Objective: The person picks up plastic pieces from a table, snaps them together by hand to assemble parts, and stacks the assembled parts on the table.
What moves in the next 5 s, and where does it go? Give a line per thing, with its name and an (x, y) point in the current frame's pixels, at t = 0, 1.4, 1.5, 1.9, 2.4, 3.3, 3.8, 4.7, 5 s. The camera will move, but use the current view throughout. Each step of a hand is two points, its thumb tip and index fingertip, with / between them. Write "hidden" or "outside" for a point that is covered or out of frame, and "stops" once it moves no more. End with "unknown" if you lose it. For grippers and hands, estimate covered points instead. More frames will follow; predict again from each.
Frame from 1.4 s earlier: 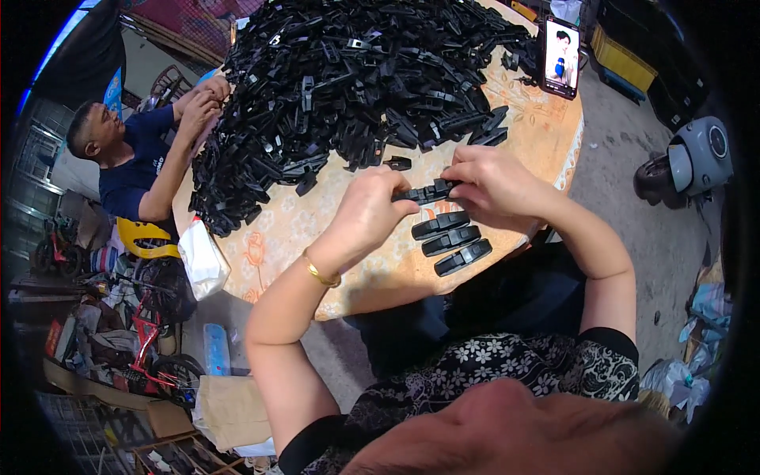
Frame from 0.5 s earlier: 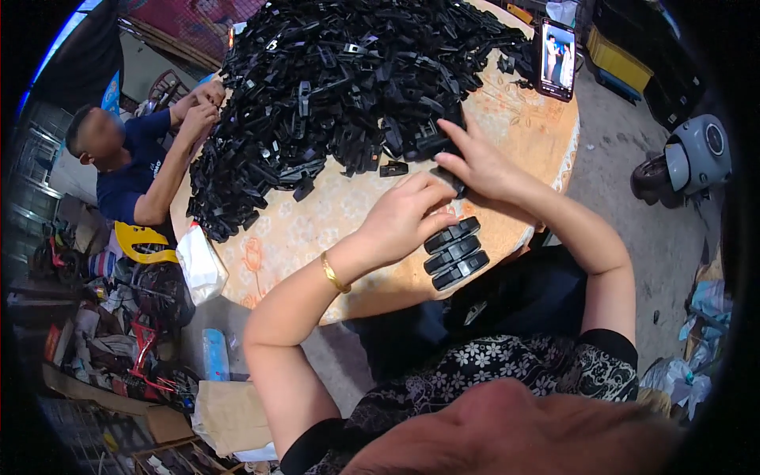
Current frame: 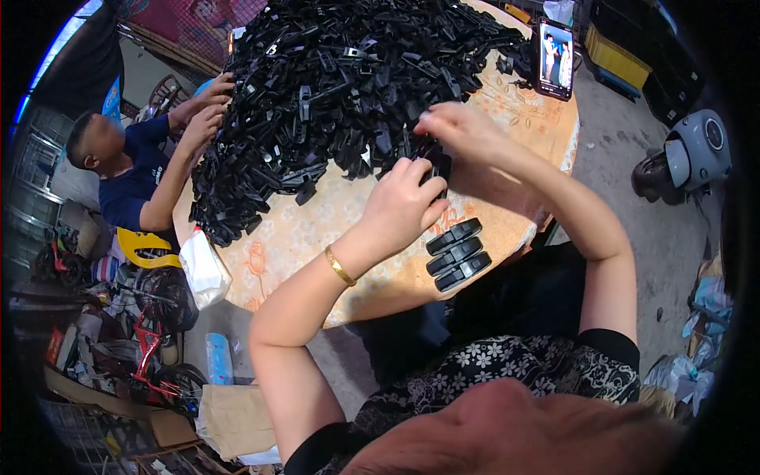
black plastic buckle: hidden (423, 201) (425, 201) (420, 209) (420, 211) (436, 234) (443, 233) stops
black plastic buckle: hidden hidden hidden hidden hidden hidden (433, 176) (409, 206) (416, 200)
small black plastic cap: hidden (485, 155) (484, 156) (464, 185) (444, 199) hidden hidden hidden hidden
small black plastic cap: hidden hidden hidden hidden hidden hidden (453, 150) (462, 199) (443, 187)
left hand: (445, 206)/(442, 187) (422, 213)/(421, 195) (420, 213)/(420, 194) (429, 210)/(428, 194) (408, 213)/(412, 197) (437, 238)/(429, 228) (422, 193)/(420, 183) (414, 209)/(416, 188) (404, 206)/(405, 192)
right hand: (421, 122)/(421, 126) (492, 167)/(476, 148) (489, 166)/(478, 149) (466, 174)/(469, 170) (451, 211)/(447, 191) (461, 235)/(459, 218) (464, 157)/(451, 141) (470, 212)/(462, 193) (451, 198)/(445, 179)

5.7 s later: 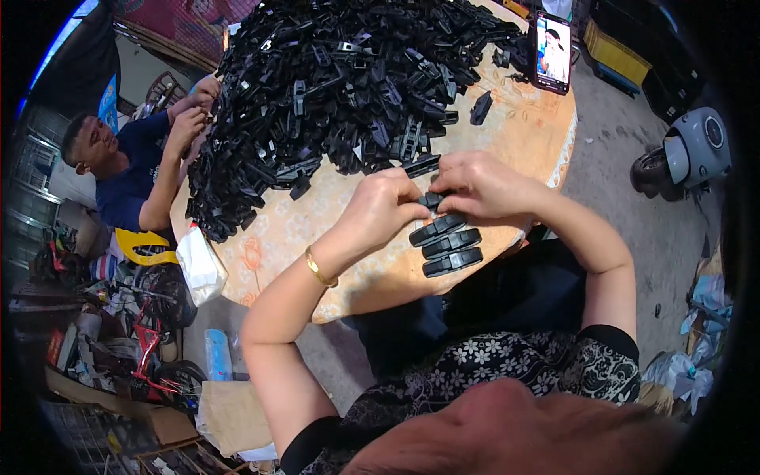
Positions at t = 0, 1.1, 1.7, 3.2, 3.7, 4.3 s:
black plastic buckle: (430, 202) (443, 240) stops
black plastic buckle: hidden (443, 203) (430, 199) (435, 216) (437, 226) (437, 226)
small black plastic cap: hidden (432, 114) (465, 157) hidden hidden hidden
small black plastic cap: hidden (424, 153) (424, 153) (424, 153) (428, 155) (462, 168)
left hand: (425, 211)/(414, 204) (431, 223)/(431, 213) (421, 211)/(415, 198) (423, 221)/(415, 213) (412, 176)/(414, 158) (417, 194)/(419, 178)
right hand: (443, 207)/(437, 190) (437, 136)/(434, 126) (471, 163)/(468, 145) (452, 206)/(441, 195) (437, 161)/(430, 148) (463, 179)/(459, 162)

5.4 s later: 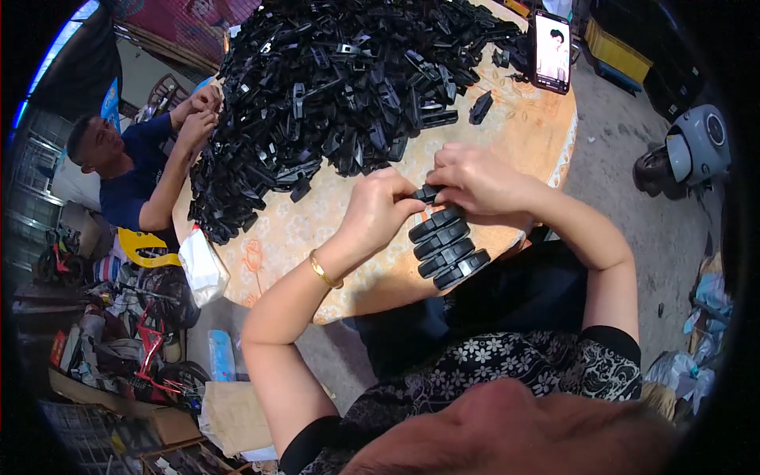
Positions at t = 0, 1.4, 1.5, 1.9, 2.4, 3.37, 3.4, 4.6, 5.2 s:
black plastic buckle: (423, 195) (436, 216) stops
black plastic buckle: hidden (407, 180) (405, 180) (414, 182) (423, 186) (436, 206) stops
black plastic buckle: hidden hidden hidden hidden hidden hidden hidden (409, 169) (421, 189)
small black plastic cap: hidden (459, 163) (458, 160) (437, 153) hidden hidden hidden hidden hidden
small black plastic cap: hidden hidden hidden hidden hidden hidden hidden (456, 158) (443, 170)
left hand: (417, 206)/(413, 195) (411, 189)/(409, 163) (407, 181)/(406, 163) (408, 191)/(401, 174) (416, 196)/(408, 187) (393, 170)/(393, 163) (393, 170)/(393, 163) (407, 184)/(405, 167) (410, 197)/(406, 183)
right hand: (442, 201)/(435, 187) (461, 167)/(457, 159) (462, 170)/(457, 162) (448, 164)/(442, 150) (447, 186)/(440, 176) (443, 110)/(438, 103) (442, 113)/(436, 106) (456, 155)/(440, 136) (450, 177)/(440, 158)

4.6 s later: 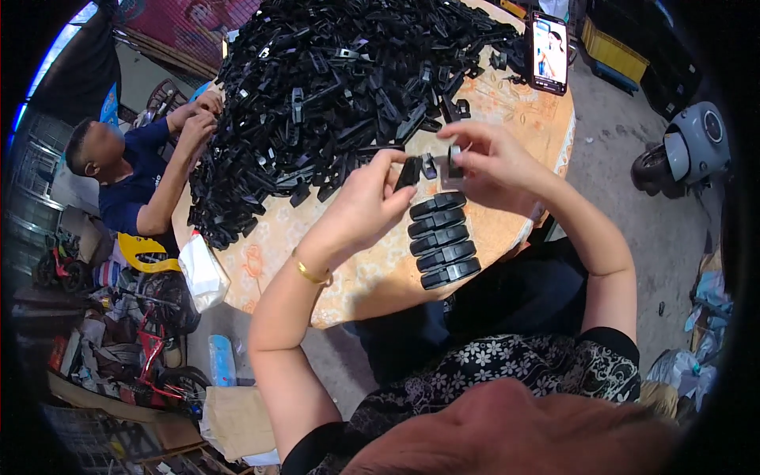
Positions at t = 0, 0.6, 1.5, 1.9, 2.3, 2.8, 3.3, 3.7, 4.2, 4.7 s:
black plastic buckle: (408, 173) (417, 196) (428, 208) (452, 236) stops
black plastic buckle: hidden hidden hidden hidden (415, 175) (432, 206) (428, 200) (441, 213) stops
black plastic buckle: hidden hidden hidden hidden (417, 140) (417, 140) (417, 140) (417, 140) (428, 195) (421, 197)
small black plastic cap: (455, 162) (442, 174) hidden hidden hidden hidden hidden hidden hidden hidden
small black plastic cap: (429, 166) (429, 166) (429, 166) (427, 168) (445, 175) (458, 183) hidden hidden hidden hidden
small black plastic cap: hidden hidden hidden hidden hidden hidden hidden hidden (462, 108) (430, 173)
left hand: (407, 188)/(404, 172) (410, 201)/(406, 187) (424, 217)/(416, 207) (371, 151)/(369, 145) (406, 192)/(407, 185) (421, 205)/(433, 186) (429, 215)/(417, 203) (415, 182)/(401, 166) (424, 201)/(419, 189) (423, 204)/(415, 192)
right hand: (455, 159)/(439, 140) (450, 181)/(439, 162) (451, 209)/(445, 195) (432, 180)/(426, 162) (456, 177)/(453, 163) (465, 199)/(464, 185) (451, 205)/(444, 189) (433, 146)/(422, 130) (465, 105)/(461, 101) (434, 183)/(414, 161)

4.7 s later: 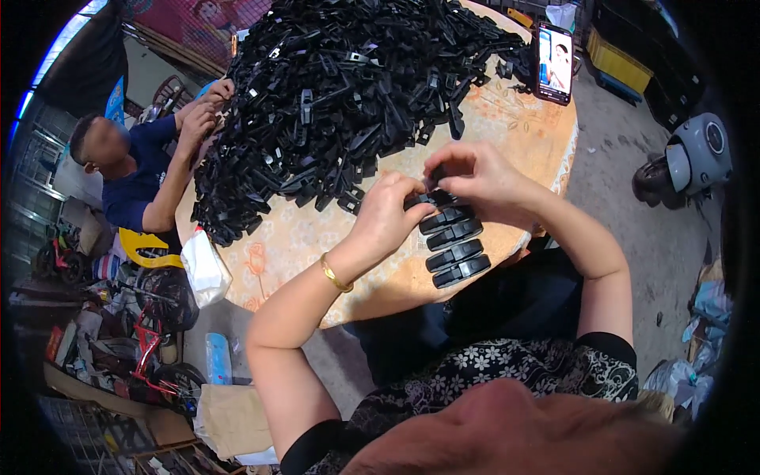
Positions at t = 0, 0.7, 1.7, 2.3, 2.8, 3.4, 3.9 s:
black plastic buckle: (427, 199) (431, 197) (447, 241) stops
black plastic buckle: hidden hidden (421, 179) (423, 192) (437, 223) stops
small black plastic cap: hidden hidden (462, 169) (440, 182) hidden hidden hidden
left hand: (428, 208)/(420, 195) (429, 209)/(420, 198) (427, 212)/(426, 193) (414, 204)/(406, 191) (432, 224)/(424, 213) (396, 140)/(399, 104) (377, 154)/(383, 121)
right hand: (439, 187)/(420, 165) (453, 203)/(444, 188) (470, 175)/(466, 159) (450, 191)/(442, 174) (446, 208)/(443, 202) (424, 114)/(418, 90) (446, 121)/(432, 101)

